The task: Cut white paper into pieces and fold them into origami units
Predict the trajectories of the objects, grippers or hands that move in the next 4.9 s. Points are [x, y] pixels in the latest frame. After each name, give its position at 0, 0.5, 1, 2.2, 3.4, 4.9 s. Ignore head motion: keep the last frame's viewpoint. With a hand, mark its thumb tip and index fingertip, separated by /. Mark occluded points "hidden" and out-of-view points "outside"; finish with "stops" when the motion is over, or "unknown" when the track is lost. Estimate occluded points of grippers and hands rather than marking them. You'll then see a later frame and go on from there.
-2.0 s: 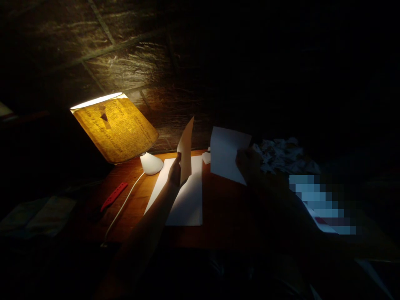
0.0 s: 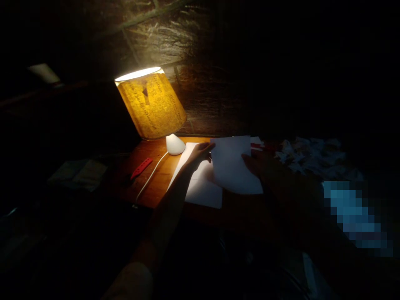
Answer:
white paper half-sheet: [236, 165] [211, 165] [212, 164] [211, 164] [215, 170] [212, 167]
right hand: [242, 157]/[244, 160] [215, 154]/[218, 155] [218, 152]/[219, 156] [221, 152]/[221, 156] unknown

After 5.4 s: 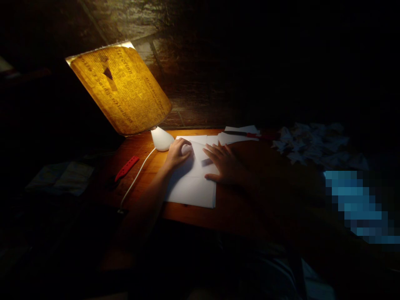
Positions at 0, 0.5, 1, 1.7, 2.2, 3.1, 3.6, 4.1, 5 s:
left hand: [193, 153]/[191, 147] [187, 148]/[188, 147] [187, 149]/[190, 149] [185, 149]/[189, 149] [185, 149]/[189, 149] [186, 150]/[189, 149] [185, 150]/[188, 150] [185, 150]/[187, 148] [190, 151]/[189, 147]
right hand: [205, 176]/[202, 151] [204, 174]/[203, 149] [204, 174]/[202, 150] [204, 173]/[203, 153] [205, 173]/[201, 162] [203, 175]/[198, 164] [204, 174]/[198, 166] [204, 175]/[198, 167] [204, 174]/[197, 170]

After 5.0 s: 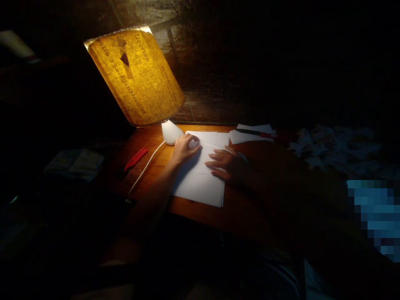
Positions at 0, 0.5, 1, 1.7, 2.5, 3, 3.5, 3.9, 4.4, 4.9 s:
left hand: [199, 147]/[198, 143] [198, 146]/[199, 143] [197, 150]/[201, 143] [206, 158]/[207, 147] [200, 151]/[204, 145] [200, 151]/[204, 146] [199, 152]/[200, 143] [198, 151]/[199, 141] [198, 151]/[202, 143] [197, 151]/[205, 145]

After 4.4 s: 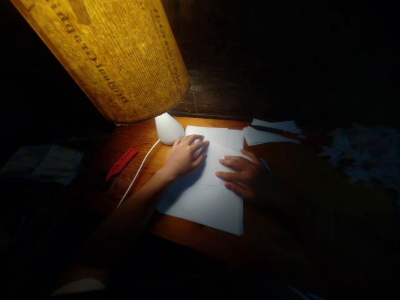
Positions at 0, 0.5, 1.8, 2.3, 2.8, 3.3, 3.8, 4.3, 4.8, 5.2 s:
white paper half-sheet: [216, 165] [215, 165] [218, 165] [218, 165] [220, 165] [219, 166] [221, 166] [228, 167] stops
left hand: [204, 154]/[208, 143] [203, 154]/[213, 145] [217, 160]/[212, 146] [217, 162]/[220, 147] [217, 162]/[219, 148] [217, 162]/[219, 146] [216, 162]/[217, 142] stops
right hand: [225, 182]/[216, 176] [225, 182]/[216, 176] [226, 181]/[218, 177] [227, 180]/[217, 170] [218, 169]/[220, 146] [221, 169]/[224, 148] [237, 172]/[237, 152] [256, 177]/[256, 156] [263, 173]/[260, 159] [263, 172]/[259, 160]

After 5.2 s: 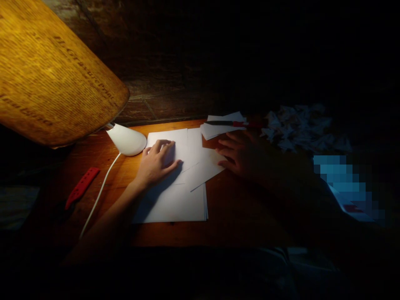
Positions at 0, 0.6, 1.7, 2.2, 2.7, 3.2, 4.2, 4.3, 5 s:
left hand: [179, 161]/[176, 143] [183, 165]/[192, 162] [184, 166]/[198, 162] [196, 195]/[200, 165] [183, 173]/[192, 170] [183, 173]/[188, 173] [185, 172]/[186, 176] [186, 172]/[186, 175] [186, 168]/[181, 172]
right hand: [219, 161]/[216, 152] [220, 161]/[215, 152] [215, 173]/[205, 161] [213, 170]/[207, 163] [209, 189]/[208, 165] [214, 168]/[210, 168] [207, 173]/[212, 173] [206, 173]/[212, 173] [207, 164]/[213, 162]

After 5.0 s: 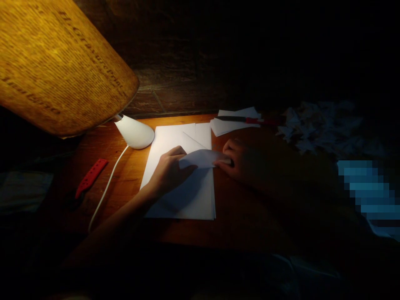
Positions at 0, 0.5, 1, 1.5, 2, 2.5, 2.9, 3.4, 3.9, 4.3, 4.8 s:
left hand: [194, 165]/[189, 168] [194, 164]/[182, 171] [194, 165]/[176, 171] [193, 165]/[176, 171] [193, 165]/[180, 156] [192, 164]/[210, 161] [192, 166]/[211, 162] [193, 167]/[210, 166] stops
right hand: [216, 162]/[223, 160] [214, 161]/[229, 163] [213, 160]/[227, 161] [215, 159]/[230, 164] [218, 159]/[232, 164] [217, 159]/[233, 163] [217, 159]/[234, 162] [219, 157]/[221, 156] [222, 171]/[213, 168] [229, 166]/[226, 169] [234, 164]/[229, 167]

